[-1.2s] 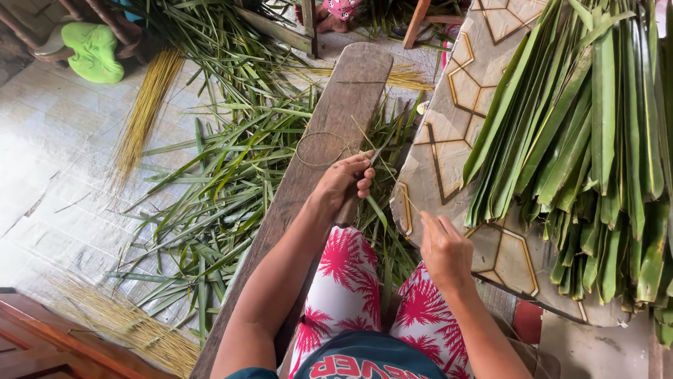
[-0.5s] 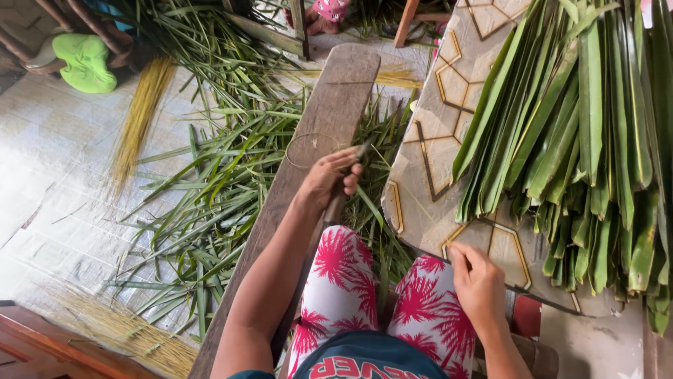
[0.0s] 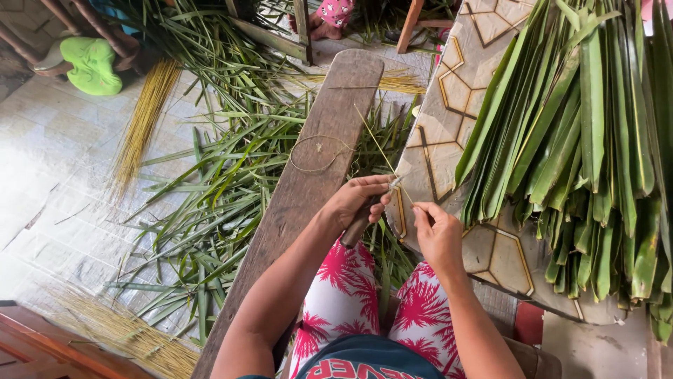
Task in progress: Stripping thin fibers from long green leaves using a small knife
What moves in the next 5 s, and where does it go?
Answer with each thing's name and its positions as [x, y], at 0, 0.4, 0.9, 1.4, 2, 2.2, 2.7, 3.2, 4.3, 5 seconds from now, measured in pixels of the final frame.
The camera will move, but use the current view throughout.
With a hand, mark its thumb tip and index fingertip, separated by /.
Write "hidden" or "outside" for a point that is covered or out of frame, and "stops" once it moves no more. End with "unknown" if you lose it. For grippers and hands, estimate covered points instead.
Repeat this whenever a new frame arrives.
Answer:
small knife with wooden handle: [368, 211] [362, 197] [347, 184] [369, 212] [348, 184] [356, 194] [347, 202] [348, 210] [329, 152] [346, 193]
thin yellow-green leaf midrib: [401, 185] [408, 208] [435, 237] [417, 214] [447, 263] [431, 252] [430, 235] [437, 235] [467, 214] [418, 217]
left hand: [384, 185]/[393, 175] [371, 172]/[378, 164] [353, 160]/[363, 151] [385, 187]/[396, 180] [353, 163]/[360, 152] [364, 180]/[364, 160] [359, 191]/[371, 166] [366, 196]/[364, 162] [353, 154]/[348, 161] [382, 189]/[376, 188]
right hand: [416, 211]/[410, 210] [426, 239]/[418, 237] [469, 272]/[462, 265] [439, 250]/[431, 246] [483, 287]/[473, 285] [456, 281]/[452, 269] [453, 261]/[449, 247] [456, 260]/[450, 247] [488, 252]/[488, 241] [461, 256]/[460, 247]

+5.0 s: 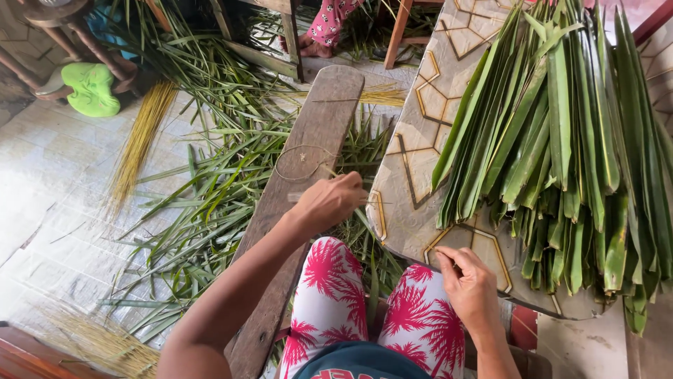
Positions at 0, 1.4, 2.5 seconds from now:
small knife with wooden handle: [328, 200] outside [215, 210]
left hand: [363, 195]/[358, 194] outside [199, 175]/[217, 172]
right hand: [440, 258]/[439, 248] [358, 230]/[359, 203] [257, 175]/[264, 148]

